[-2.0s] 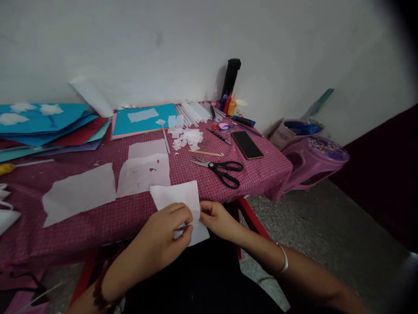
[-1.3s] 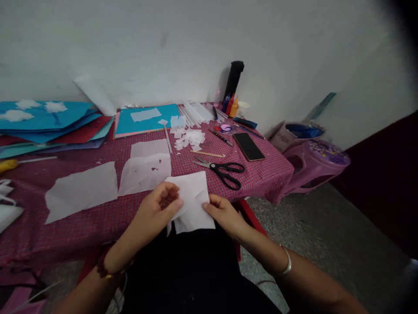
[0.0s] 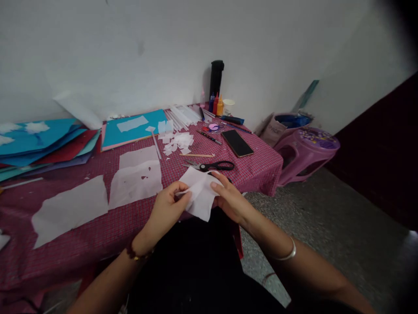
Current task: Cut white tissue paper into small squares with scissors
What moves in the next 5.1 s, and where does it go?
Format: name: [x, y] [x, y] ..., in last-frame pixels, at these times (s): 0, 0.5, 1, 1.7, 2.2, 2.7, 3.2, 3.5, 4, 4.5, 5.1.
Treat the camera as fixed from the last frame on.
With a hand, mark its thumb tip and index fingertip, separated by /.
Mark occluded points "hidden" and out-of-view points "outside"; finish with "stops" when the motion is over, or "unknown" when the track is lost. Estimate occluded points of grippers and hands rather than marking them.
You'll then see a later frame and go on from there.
white tissue paper sheet: [199, 192] [201, 188] [201, 189] [198, 191] [196, 191] [199, 190] [197, 172] [208, 174] [210, 180] [211, 187] [211, 191]
left hand: [190, 193]/[189, 196] [196, 196]/[195, 200] [198, 201]/[195, 205] [193, 205]/[190, 212] [197, 216]/[193, 213] [189, 202]/[194, 202] [190, 178]/[187, 183] [208, 199]/[209, 186] [209, 190]/[203, 193] [206, 184]/[200, 184] [212, 207]/[209, 204]
right hand: [212, 182]/[211, 172] [206, 201]/[211, 178] [205, 203]/[205, 183] [209, 206]/[196, 204] [208, 206]/[200, 206] [211, 206]/[203, 200] [222, 183]/[223, 179] [203, 200]/[203, 183] [211, 193]/[206, 184] [213, 195]/[208, 188] [213, 190]/[209, 184]

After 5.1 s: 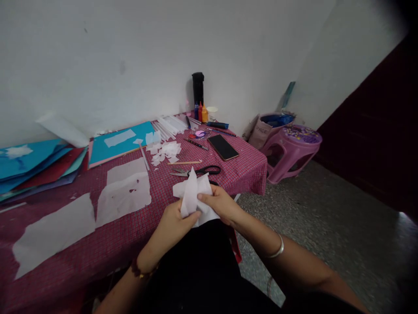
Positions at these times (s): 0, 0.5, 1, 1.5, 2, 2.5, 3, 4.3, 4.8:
white tissue paper sheet: [197, 197] [192, 202] [178, 194] [187, 198] [184, 201] [182, 200] [183, 201] [167, 220] [166, 220]
left hand: [198, 213]/[196, 210] [182, 200]/[179, 200] [186, 210]/[190, 206] [182, 193]/[179, 195] [184, 214]/[179, 214] [181, 227]/[184, 230] [175, 216]/[172, 224] [163, 233]/[166, 229] [159, 233]/[158, 239]
right hand: [196, 196]/[194, 191] [196, 194]/[196, 191] [192, 210]/[186, 207] [192, 203]/[197, 207] [186, 214]/[187, 216] [184, 221]/[185, 220] [185, 222]/[187, 223] [184, 235]/[182, 233] [173, 223]/[174, 230]

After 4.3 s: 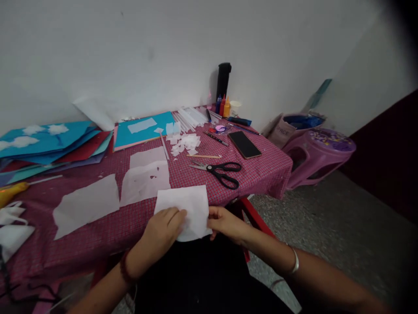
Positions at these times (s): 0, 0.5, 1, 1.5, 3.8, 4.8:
white tissue paper sheet: [186, 209] [185, 209] [187, 213] [189, 206] [181, 224] [182, 230]
left hand: [182, 221]/[184, 218] [178, 221]/[177, 226] [182, 213]/[177, 224] [200, 225]/[187, 223] [177, 226]/[175, 230] [185, 224]/[185, 227]
right hand: [201, 226]/[199, 225] [194, 213]/[192, 220] [190, 217]/[188, 218] [190, 221]/[186, 223] [191, 230]/[188, 229] [184, 228]/[185, 226]

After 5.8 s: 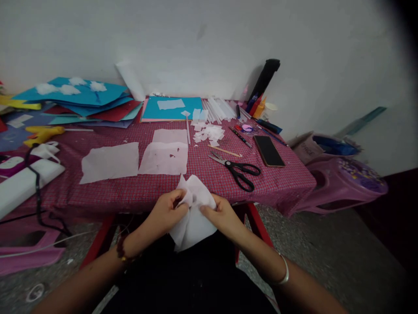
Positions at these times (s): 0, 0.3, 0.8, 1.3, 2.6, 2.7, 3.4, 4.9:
white tissue paper sheet: [195, 212] [210, 185] [201, 199] [206, 196] [202, 206] [202, 204] [215, 206] [211, 196]
thin white tissue ply: hidden hidden hidden [172, 204] [166, 216] [166, 211] [185, 192] [180, 190]
left hand: [188, 207]/[188, 208] [203, 198]/[199, 202] [186, 193]/[177, 202] [158, 221]/[161, 221] [162, 207]/[173, 207] [167, 198]/[177, 197] [183, 210]/[187, 203] [191, 180]/[185, 175]
right hand: [199, 209]/[197, 206] [218, 193]/[216, 187] [206, 205]/[200, 201] [206, 201]/[201, 204] [209, 201]/[203, 198] [205, 197]/[202, 195] [233, 214]/[219, 203] [207, 207]/[202, 195]

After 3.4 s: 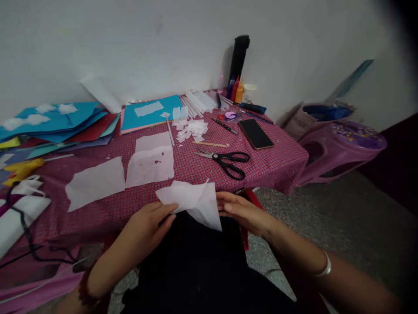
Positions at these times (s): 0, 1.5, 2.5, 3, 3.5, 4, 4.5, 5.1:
white tissue paper sheet: [204, 205] [199, 195] [197, 198] [197, 198] [208, 200] [194, 200] [193, 189] [203, 189]
thin white tissue ply: [178, 195] [168, 196] [102, 145] [107, 145] [112, 145] stops
left hand: [174, 216]/[179, 208] [168, 186]/[164, 181] [72, 120]/[76, 101] [98, 117]/[101, 111] [158, 158]/[171, 158] [180, 203]/[187, 192] [177, 185]/[179, 177] [209, 209]/[217, 205]
right hand: [222, 209]/[209, 200] [196, 208]/[192, 196] [201, 204]/[198, 201] [203, 203]/[199, 200] [217, 209]/[208, 196] [208, 205]/[202, 198] [212, 189]/[209, 181] [218, 187]/[215, 179]

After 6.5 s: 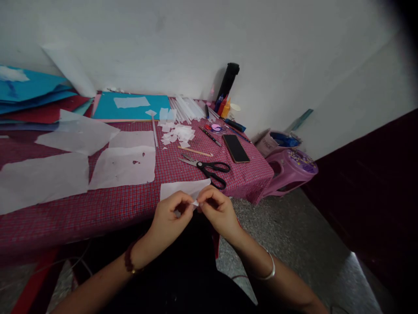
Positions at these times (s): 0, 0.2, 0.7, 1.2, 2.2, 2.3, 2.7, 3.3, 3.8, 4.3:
left hand: [190, 207]/[193, 209] [188, 206]/[192, 208] [194, 205]/[194, 214] [194, 206]/[194, 217] [196, 218]/[195, 218] [195, 215]/[194, 219] [195, 214]/[195, 217] [196, 214]/[193, 219] [192, 214]/[191, 219] [191, 217]/[191, 222]
right hand: [201, 203]/[200, 204] [203, 202]/[204, 202] [195, 209]/[199, 206] [195, 208]/[198, 208] [195, 209]/[199, 209] [195, 209]/[199, 210] [195, 208]/[199, 209] [194, 211]/[198, 213] [192, 213]/[195, 212] [192, 215]/[195, 217]

